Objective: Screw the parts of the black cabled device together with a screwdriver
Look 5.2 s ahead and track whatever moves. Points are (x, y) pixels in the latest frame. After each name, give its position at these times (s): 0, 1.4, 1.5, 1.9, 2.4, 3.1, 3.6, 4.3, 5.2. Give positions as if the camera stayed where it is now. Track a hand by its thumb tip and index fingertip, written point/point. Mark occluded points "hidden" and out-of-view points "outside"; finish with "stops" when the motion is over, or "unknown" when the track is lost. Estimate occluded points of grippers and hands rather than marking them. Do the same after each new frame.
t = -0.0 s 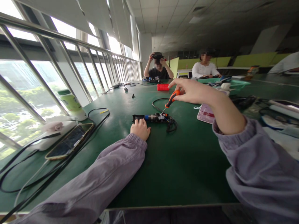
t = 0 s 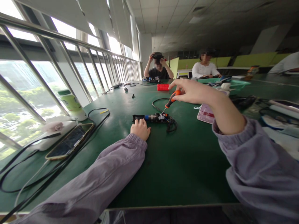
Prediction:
right hand: (172, 100)/(169, 93) (168, 99)/(167, 94) (167, 94)/(170, 100) (169, 98)/(168, 94) (165, 95)/(168, 98) (169, 98)/(166, 86) (167, 97)/(167, 93) (166, 98)/(165, 88) (164, 97)/(166, 89)

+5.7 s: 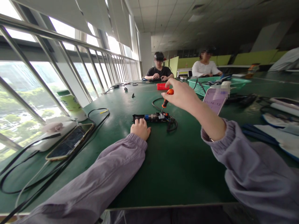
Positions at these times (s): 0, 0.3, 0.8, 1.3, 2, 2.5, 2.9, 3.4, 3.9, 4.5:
orange-handled screwdriver: (167, 100) (166, 100) (180, 111) (180, 110) (182, 111) (181, 109) (181, 110) (185, 111) stops
right hand: (164, 95)/(166, 89) (162, 95)/(164, 93) (180, 109)/(183, 101) (179, 111)/(182, 102) (179, 108)/(180, 108) (180, 110)/(183, 103) (179, 111)/(184, 103) (185, 108)/(188, 110) (184, 108)/(187, 110) (185, 105)/(186, 109)

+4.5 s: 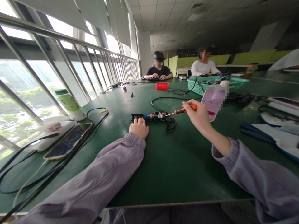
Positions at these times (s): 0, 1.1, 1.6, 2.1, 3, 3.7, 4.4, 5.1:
right hand: (183, 104)/(184, 108) (183, 108)/(186, 102) (184, 104)/(183, 109) (182, 108)/(185, 102) (181, 106)/(182, 108) (179, 108)/(184, 103) (179, 111)/(183, 102) (179, 107)/(182, 109)

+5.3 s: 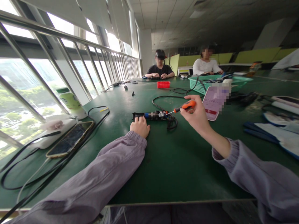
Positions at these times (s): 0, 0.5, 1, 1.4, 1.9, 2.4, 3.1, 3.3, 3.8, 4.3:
right hand: (181, 110)/(185, 100) (181, 110)/(186, 100) (180, 109)/(187, 98) (180, 110)/(185, 100) (180, 110)/(186, 99) (179, 110)/(186, 98) (181, 109)/(182, 109) (178, 111)/(184, 96) (178, 111)/(186, 96) (179, 110)/(187, 98)

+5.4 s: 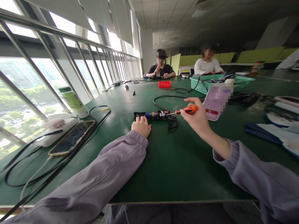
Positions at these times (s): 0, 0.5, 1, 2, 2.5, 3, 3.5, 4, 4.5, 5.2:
orange-handled screwdriver: (184, 111) (183, 108) (183, 110) (168, 133) (156, 149) (159, 143) (159, 143) (160, 140) (177, 113) (178, 113)
black cabled device with blue band: (153, 116) (153, 116) (153, 116) (153, 116) (153, 118) (111, 111) (100, 110) (98, 108) (141, 111) (157, 116)
left hand: (150, 125)/(146, 117) (150, 125)/(145, 117) (150, 125)/(145, 117) (150, 116)/(149, 110) (153, 121)/(148, 121) (115, 113)/(107, 115) (101, 114)/(95, 109) (100, 111)/(94, 107) (139, 115)/(138, 109) (115, 113)/(117, 111)
right hand: (181, 111)/(183, 103) (180, 111)/(184, 102) (180, 111)/(183, 103) (164, 139)/(163, 139) (156, 157)/(152, 155) (160, 152)/(156, 150) (159, 153)/(155, 150) (159, 148)/(155, 146) (174, 119)/(172, 113) (175, 119)/(172, 112)

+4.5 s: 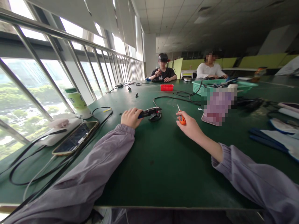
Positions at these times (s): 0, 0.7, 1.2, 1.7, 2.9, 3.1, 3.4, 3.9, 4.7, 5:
orange-handled screwdriver: (181, 116) (181, 116) (180, 117) (180, 116) (176, 120) stops
black cabled device with blue band: (145, 113) (160, 119) stops
left hand: (142, 117)/(142, 111) (118, 115)/(120, 112) (118, 118)/(123, 115) (133, 120)/(135, 125) (163, 121)/(165, 121) (163, 120)/(165, 121) (164, 120)/(166, 120) (164, 119)/(166, 120) (164, 120)/(166, 120) (162, 125)/(167, 120)
right hand: (177, 122)/(176, 116) (178, 122)/(176, 115) (177, 124)/(175, 117) (178, 123)/(176, 115) (174, 128)/(173, 121) stops

